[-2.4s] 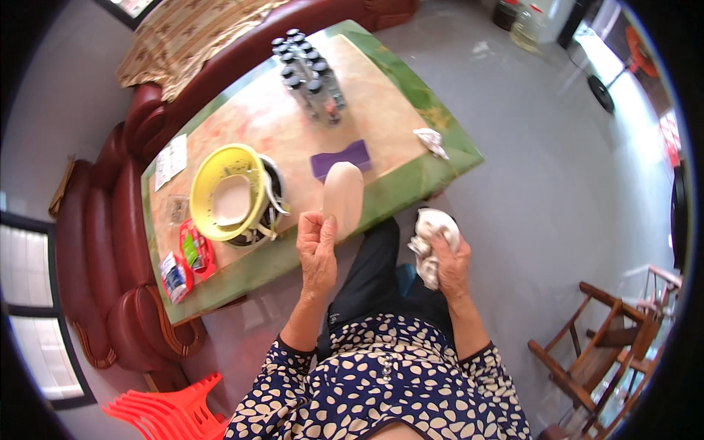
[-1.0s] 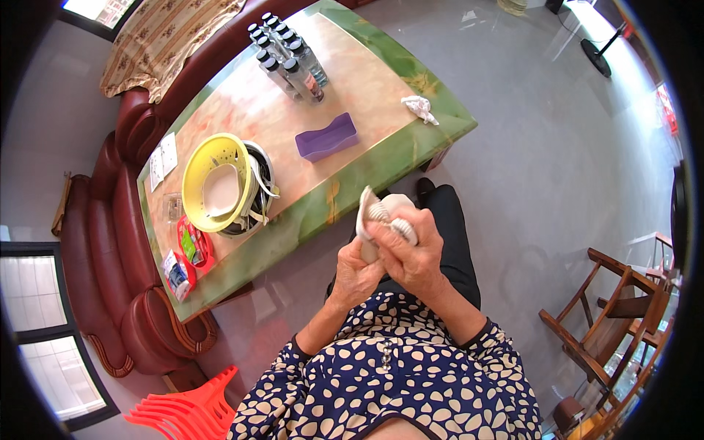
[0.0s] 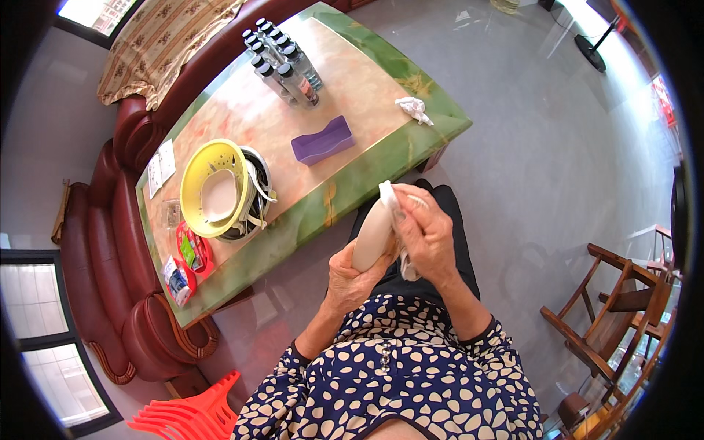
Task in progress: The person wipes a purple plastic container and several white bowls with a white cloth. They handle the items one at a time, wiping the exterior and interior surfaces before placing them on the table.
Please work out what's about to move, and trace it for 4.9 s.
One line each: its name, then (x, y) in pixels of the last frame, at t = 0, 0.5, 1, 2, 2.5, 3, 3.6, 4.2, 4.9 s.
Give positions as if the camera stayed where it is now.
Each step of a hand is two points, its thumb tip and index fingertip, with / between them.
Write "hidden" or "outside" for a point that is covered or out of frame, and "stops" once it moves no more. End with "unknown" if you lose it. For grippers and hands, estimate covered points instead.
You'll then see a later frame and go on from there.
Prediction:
cream square plastic dish: (375, 233) (375, 231) (374, 226) (387, 231) (384, 240) (383, 225) (378, 233) (372, 249) (389, 227)
white cloth: (399, 220) (401, 217) (376, 228) (367, 237) (431, 232) (359, 241) (410, 231) (381, 225) (369, 226)
left hand: (391, 256)/(386, 235) (387, 257)/(384, 235) (375, 259)/(366, 221) (376, 268)/(383, 228) (387, 279)/(385, 239) (382, 264)/(380, 241) (383, 267)/(380, 236) (386, 266)/(387, 246) (383, 265)/(381, 247)
right hand: (397, 216)/(393, 192) (400, 208)/(395, 190) (384, 245)/(369, 221) (379, 250)/(363, 231) (419, 204)/(407, 194) (369, 262)/(351, 240) (406, 209)/(402, 189) (384, 237)/(376, 214) (376, 249)/(367, 226)

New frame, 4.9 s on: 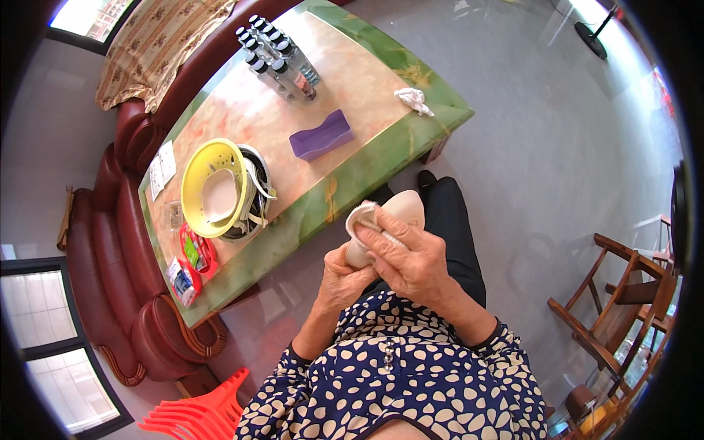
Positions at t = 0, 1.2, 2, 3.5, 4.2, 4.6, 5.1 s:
cream square plastic dish: (391, 223) (373, 222) (370, 219) (371, 232) (363, 245) (383, 228) (377, 217)
white cloth: (368, 223) (377, 228) (389, 235) (375, 194) (362, 221) (398, 198) (375, 218)
left hand: (385, 262)/(382, 243) (372, 258)/(362, 218) (358, 238)/(352, 211) (343, 228)/(364, 208) (386, 248)/(377, 219) (393, 254)/(393, 226) (398, 254)/(404, 233)
right hand: (376, 247)/(366, 223) (380, 250)/(367, 223) (391, 236)/(391, 217) (369, 204)/(366, 181) (364, 239)/(357, 222) (378, 189)/(381, 177) (368, 217)/(368, 200)

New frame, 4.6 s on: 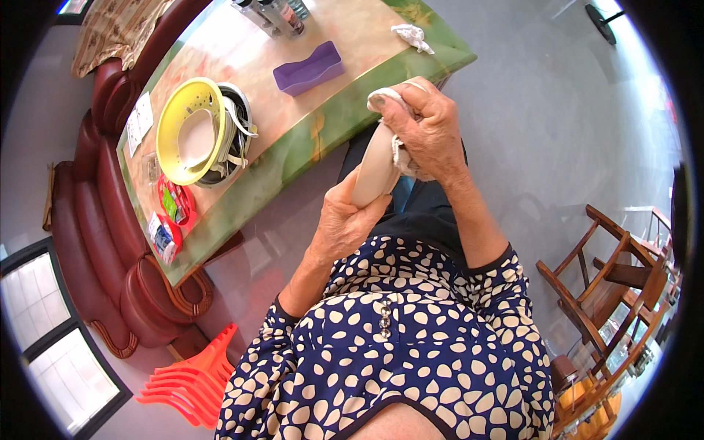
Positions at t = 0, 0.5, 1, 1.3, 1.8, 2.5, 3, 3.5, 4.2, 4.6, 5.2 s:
cream square plastic dish: (377, 163) (370, 150) (364, 137) (368, 136) (385, 165) (378, 163) (361, 131) (373, 126) (382, 125) (399, 161) (396, 160)
white cloth: (396, 126) (369, 148) (347, 142) (370, 134) (418, 112) (406, 115) (404, 163) (374, 145) (405, 146) (352, 172) (369, 165)
left hand: (389, 193)/(389, 161) (394, 193)/(402, 169) (318, 157)/(345, 134) (335, 149)/(354, 128) (350, 171)/(361, 143) (375, 177)/(364, 143) (351, 146)/(332, 124) (355, 146)/(350, 127) (349, 141)/(356, 125) (328, 164)/(357, 145) (343, 145)/(381, 139)
right hand: (373, 116)/(376, 103) (361, 146)/(362, 127) (345, 179)/(331, 142) (365, 153)/(356, 124) (413, 103)/(405, 94) (404, 109)/(404, 93) (408, 150)/(418, 131) (375, 160)/(380, 131) (392, 162)/(411, 124) (345, 196)/(347, 164) (382, 204)/(363, 162)

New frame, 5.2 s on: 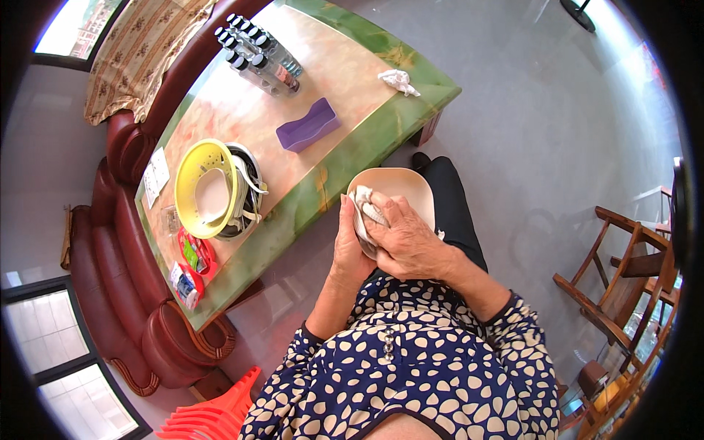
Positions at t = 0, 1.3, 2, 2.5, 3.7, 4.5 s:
white cloth: (366, 214) (390, 176) (403, 173) (394, 167) (387, 170) (399, 171)
left hand: (342, 199)/(376, 189) (367, 210)/(362, 181) (356, 208)/(349, 186) (364, 209)/(359, 186) (360, 208)/(353, 184) (365, 209)/(361, 189)
right hand: (383, 248)/(360, 213) (388, 196)/(386, 175) (407, 207)/(404, 194) (392, 190)/(390, 171) (378, 187)/(378, 169) (402, 196)/(398, 177)

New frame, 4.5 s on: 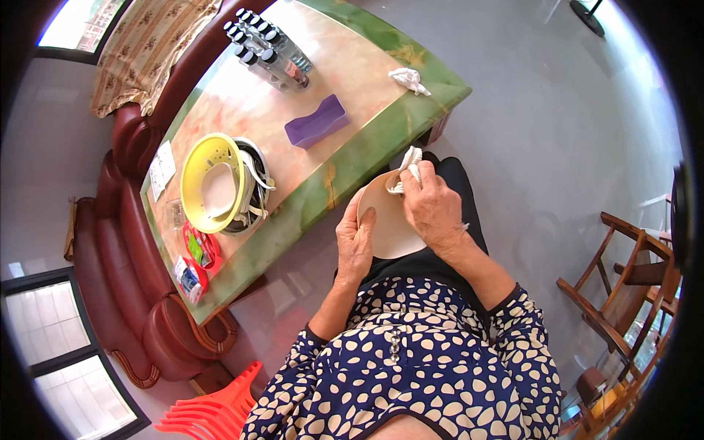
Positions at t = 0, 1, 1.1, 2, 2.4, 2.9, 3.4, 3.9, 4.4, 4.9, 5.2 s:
cream square plastic dish: (392, 216) (321, 197) (344, 198) (306, 114) (312, 116) (314, 118) (307, 114) stops
white cloth: (408, 170) (391, 209) (397, 211) (434, 229) stops
cream square plastic dish: (218, 189) (218, 189) (218, 189) (218, 189) (218, 189) (218, 189) (218, 189) (223, 188) (223, 188) (212, 191) (186, 185)
left hand: (373, 208)/(370, 188) (292, 200)/(292, 190) (314, 201)/(317, 191) (286, 120)/(280, 115) (291, 121)/(288, 120) (293, 124)/(286, 119) (237, 175)/(213, 173) (245, 185)/(203, 186) (239, 185)/(210, 190) (222, 190)/(225, 193) (191, 197)/(198, 199)
right hand: (411, 196)/(407, 176) (392, 211)/(389, 193) (384, 203)/(383, 191) (425, 219)/(423, 216) (424, 213)/(420, 209) stops

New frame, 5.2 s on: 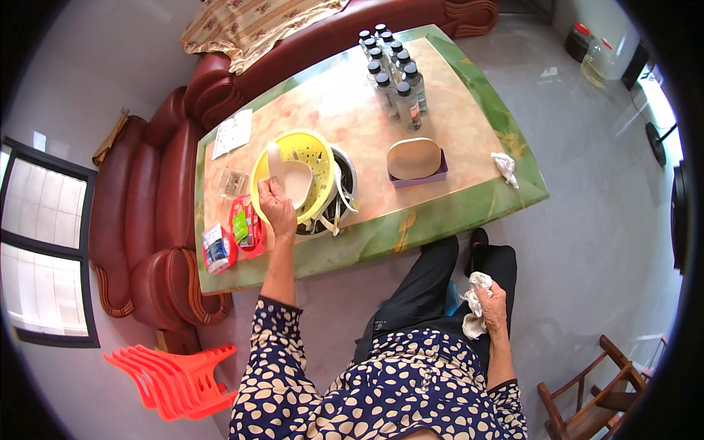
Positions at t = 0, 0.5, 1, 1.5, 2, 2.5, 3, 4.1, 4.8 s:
white cloth: (475, 301) (448, 231) (501, 234) (488, 232) (446, 249) (501, 235) (433, 257) (491, 255) (481, 242)
cream square plastic dish: (275, 167) (473, 223) (477, 261) (468, 274) (482, 253) (457, 263) (473, 257) (458, 244) (457, 251)
left hand: (274, 180)/(278, 185) (442, 252)/(446, 236) (464, 285)/(472, 274) (450, 307)/(455, 295) (458, 284)/(461, 264) (451, 293)/(453, 261) (450, 298)/(446, 264) (424, 247)/(445, 227) (457, 270)/(462, 247)
right hand: (477, 285)/(474, 279) (442, 264)/(453, 246) (499, 243)/(506, 225) (487, 252)/(490, 234) (435, 279)/(446, 259) (497, 237)/(504, 225) (438, 274)/(437, 258) (496, 247)/(497, 232) (477, 251)/(484, 229)

